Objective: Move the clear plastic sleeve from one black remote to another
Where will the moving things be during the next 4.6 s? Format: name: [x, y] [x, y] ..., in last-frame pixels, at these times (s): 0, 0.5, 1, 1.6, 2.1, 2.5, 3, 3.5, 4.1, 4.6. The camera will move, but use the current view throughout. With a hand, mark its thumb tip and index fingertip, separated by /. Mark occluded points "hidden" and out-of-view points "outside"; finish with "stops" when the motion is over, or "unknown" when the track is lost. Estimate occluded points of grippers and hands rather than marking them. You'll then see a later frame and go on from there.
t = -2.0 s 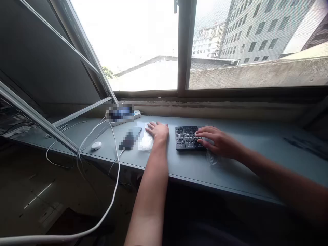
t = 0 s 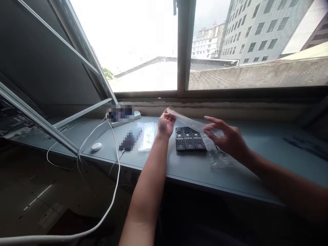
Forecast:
clear plastic sleeve: [188, 121] [194, 121] [185, 118] [187, 118] [188, 118] [187, 118] [188, 120] [186, 122] [170, 114] [172, 115]
left hand: [166, 113]/[169, 107] [189, 113]/[199, 124] [187, 117]/[189, 117] [193, 119]/[195, 118] [191, 118]/[194, 117] [191, 118]/[194, 117] [172, 112]/[177, 113] [161, 114]/[173, 111] [159, 115]/[167, 110] [160, 114]/[169, 111]
right hand: [206, 131]/[204, 119] [207, 132]/[200, 131] [207, 131]/[201, 126] [204, 133]/[199, 129] [204, 133]/[199, 126] [204, 134]/[198, 126] [202, 137]/[195, 130] [202, 138]/[194, 131] [200, 143]/[193, 127] [201, 148]/[193, 137]

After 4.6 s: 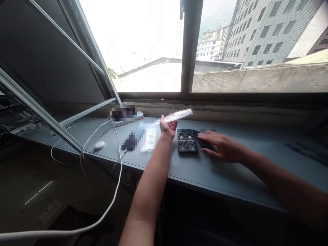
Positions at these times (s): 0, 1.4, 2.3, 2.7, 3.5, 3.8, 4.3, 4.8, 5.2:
black remote control: [203, 140] [219, 118] [215, 128] [216, 127] [218, 129] [220, 128] [216, 128] [214, 129] [218, 126]
right hand: [202, 150]/[195, 139] [213, 126]/[215, 119] [214, 124]/[210, 128] [217, 122]/[207, 124] [218, 124]/[210, 120] [221, 122]/[210, 119] [219, 123]/[211, 123] [216, 124]/[209, 123] [218, 122]/[212, 120]

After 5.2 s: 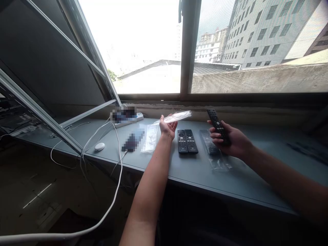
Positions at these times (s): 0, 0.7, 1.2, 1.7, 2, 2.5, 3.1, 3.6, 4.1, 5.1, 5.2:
clear plastic sleeve: [175, 117] [175, 117] [175, 117] [175, 117] [176, 117] [175, 117] [175, 118] [176, 118] [175, 117] [184, 120] [183, 120]
black remote control: [218, 126] [219, 129] [215, 128] [217, 127] [218, 128] [219, 126] [218, 126] [213, 128] [210, 129] [205, 130] [204, 130]
left hand: [163, 116]/[171, 113] [162, 116]/[171, 113] [162, 116]/[171, 113] [173, 115]/[174, 111] [176, 113]/[175, 112] [177, 115]/[175, 114] [177, 114]/[176, 114] [180, 115]/[177, 116] [178, 115]/[177, 115] [198, 124]/[197, 122] [198, 124]/[195, 122]
right hand: [218, 123]/[212, 120] [218, 125]/[211, 123] [213, 130]/[214, 124] [210, 131]/[216, 124] [209, 131]/[215, 124] [219, 125]/[217, 123] [219, 122]/[211, 121] [211, 129]/[209, 123] [208, 134]/[206, 127] [206, 136]/[205, 122] [206, 138]/[204, 122]

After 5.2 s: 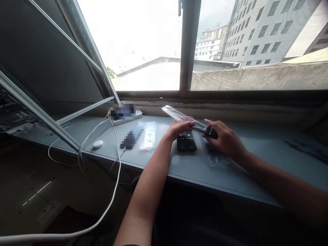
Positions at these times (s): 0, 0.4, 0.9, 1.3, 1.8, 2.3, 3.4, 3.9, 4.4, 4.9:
clear plastic sleeve: [182, 118] [178, 114] [178, 114] [180, 115] [178, 113] [183, 114] [180, 114] [185, 115] [186, 115] [190, 116]
black remote control: [202, 128] [202, 126] [199, 122] [200, 124] [200, 122] [200, 122] [189, 116] [184, 115] [179, 114] [184, 116]
left hand: [196, 121]/[194, 119] [191, 115]/[187, 116] [194, 114]/[190, 115] [192, 115]/[190, 116] [189, 112]/[187, 111] [196, 117]/[192, 110] [181, 109]/[180, 111] [189, 112]/[188, 113] [189, 112]/[190, 113] [189, 114]/[189, 109]
right hand: [204, 135]/[203, 120] [203, 135]/[204, 127] [203, 133]/[206, 123] [206, 135]/[207, 125] [206, 134]/[208, 124] [205, 134]/[208, 123] [206, 135]/[207, 121] [203, 139]/[202, 121] [207, 132]/[208, 116] [206, 132]/[203, 123]

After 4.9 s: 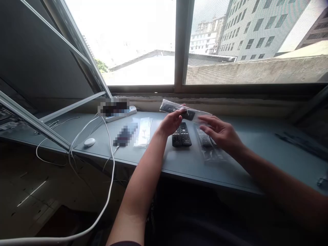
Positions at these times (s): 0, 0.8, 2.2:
clear plastic sleeve: [184, 111] [183, 122] [189, 127]
black remote control: [178, 111] [179, 120] [185, 123]
left hand: [183, 109]/[184, 104] [174, 110]/[174, 107] [181, 114]/[180, 111]
right hand: [200, 127]/[197, 118] [200, 129]/[202, 135] [198, 136]/[197, 133]

